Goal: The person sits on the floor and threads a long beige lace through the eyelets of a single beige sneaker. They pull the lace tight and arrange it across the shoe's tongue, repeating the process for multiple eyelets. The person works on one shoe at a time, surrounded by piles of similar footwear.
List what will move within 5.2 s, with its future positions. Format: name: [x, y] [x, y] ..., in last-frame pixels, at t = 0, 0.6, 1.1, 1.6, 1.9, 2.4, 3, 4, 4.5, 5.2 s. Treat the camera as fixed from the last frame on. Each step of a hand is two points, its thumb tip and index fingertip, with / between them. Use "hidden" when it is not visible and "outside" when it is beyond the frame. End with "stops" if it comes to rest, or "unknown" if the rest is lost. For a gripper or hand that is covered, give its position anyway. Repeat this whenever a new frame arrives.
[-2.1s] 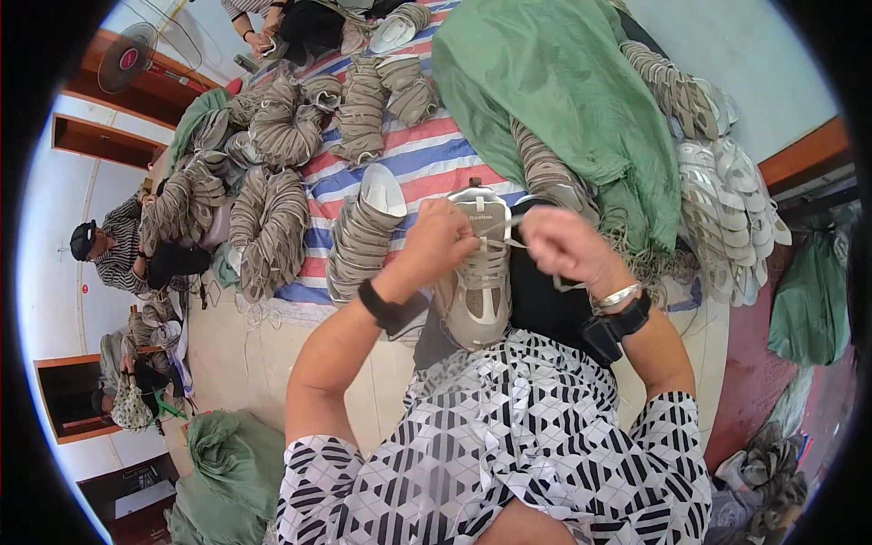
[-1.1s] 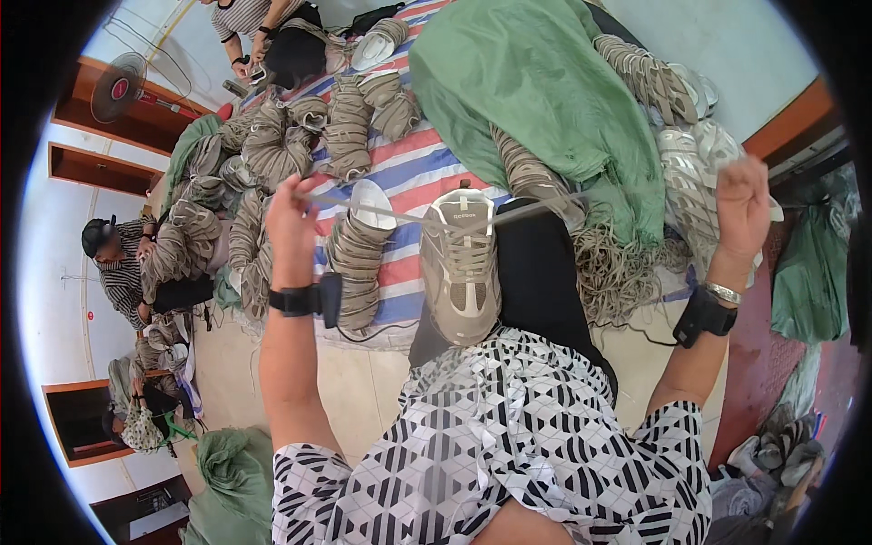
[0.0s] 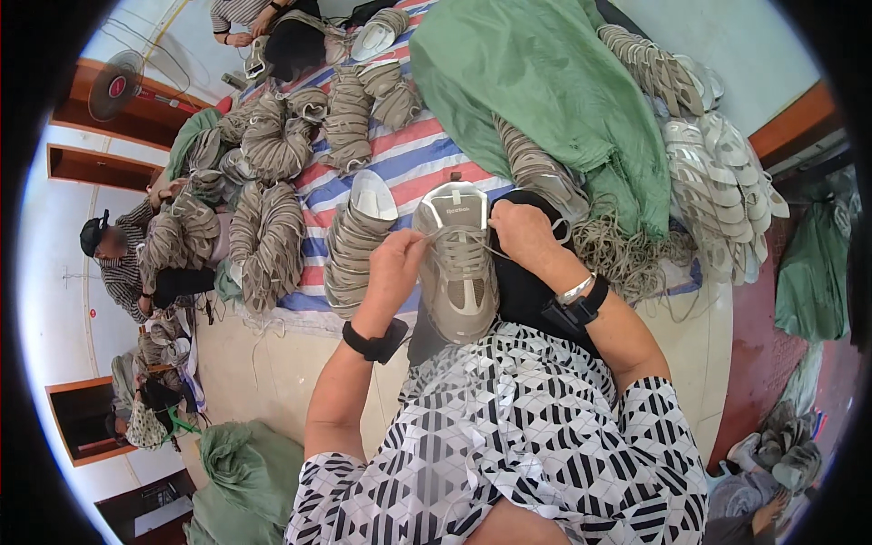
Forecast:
long beige shoelace: [461, 248] [461, 250] [463, 251] [466, 253] [454, 240] [459, 247] [441, 232] [453, 247] [444, 248] [434, 245]
left hand: [421, 242]/[424, 238] [430, 229]/[421, 232] [425, 238]/[429, 220] [448, 230]/[438, 226] [422, 188]/[420, 193] [439, 205]/[444, 188] [442, 215]/[452, 195] [403, 235]/[400, 231] [364, 226]/[372, 222] [275, 223]/[278, 213]
right hand: [495, 222]/[500, 221] [494, 229]/[493, 224] [491, 230]/[486, 225] [484, 230]/[481, 220] [433, 191]/[436, 184] [447, 202]/[451, 215] [499, 86]/[499, 112] [495, 207]/[494, 206] [490, 226]/[495, 227] [484, 224]/[478, 218]

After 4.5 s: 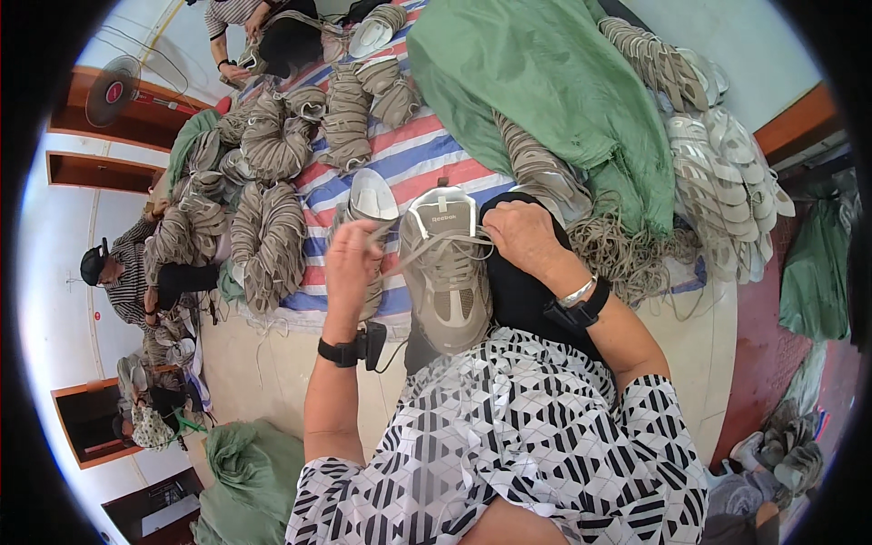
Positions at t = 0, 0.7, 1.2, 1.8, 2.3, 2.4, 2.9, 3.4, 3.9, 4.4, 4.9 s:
nested beige sneaker uppers: [446, 270] [446, 271] [446, 269] [449, 270] [447, 272] [447, 274] [445, 274] [459, 275] [452, 270] [416, 281] [385, 280]
long beige shoelace: [443, 251] [433, 246] [451, 248] [453, 250] [447, 253] [447, 256] [448, 257] [461, 249] [475, 237] [414, 267] [341, 277]
left hand: [361, 230]/[369, 226] [272, 228]/[275, 218] [360, 222]/[373, 213] [403, 238]/[411, 236] [415, 231]/[418, 246] [415, 230]/[416, 244] [426, 223]/[417, 229] [438, 216]/[438, 229] [429, 222]/[433, 240] [367, 216]/[386, 221] [336, 242]/[356, 237]
right hand: [490, 227]/[494, 228] [483, 225]/[477, 219] [477, 224]/[482, 218] [479, 116]/[486, 117] [442, 227]/[438, 222] [443, 229]/[437, 223] [442, 230]/[432, 223] [451, 216]/[452, 215] [524, 179]/[531, 177] [430, 213]/[423, 198] [424, 202]/[417, 218]

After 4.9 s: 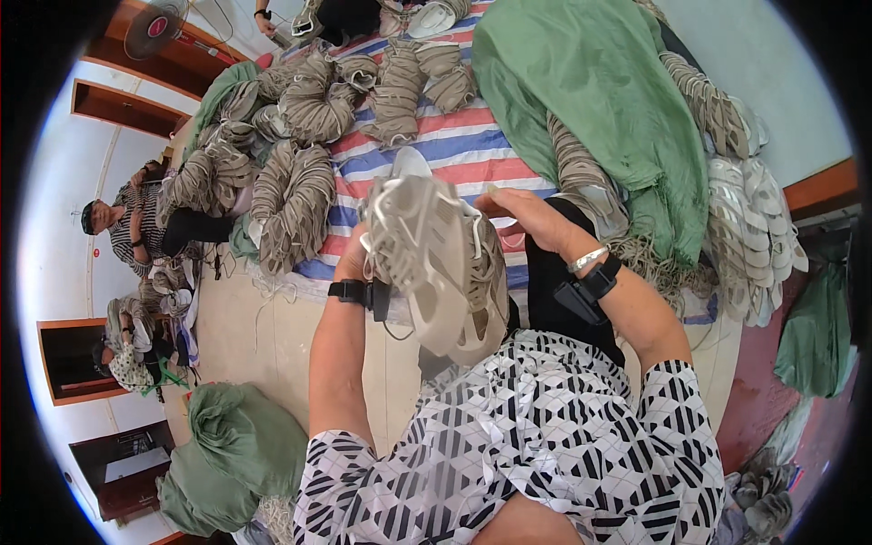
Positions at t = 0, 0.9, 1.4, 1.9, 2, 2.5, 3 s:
nested beige sneaker uppers: [433, 259] [413, 69] [406, 171] [412, 179] stops
left hand: [385, 211]/[406, 210] [442, 116]/[431, 106] [427, 200]/[426, 188] [438, 380]/[444, 381] [432, 387]/[435, 383] [442, 404]/[436, 390] [448, 382]/[446, 367]
right hand: [492, 188]/[476, 203] [517, 157]/[496, 105] [581, 249]/[578, 230] [581, 245]/[582, 230] stops

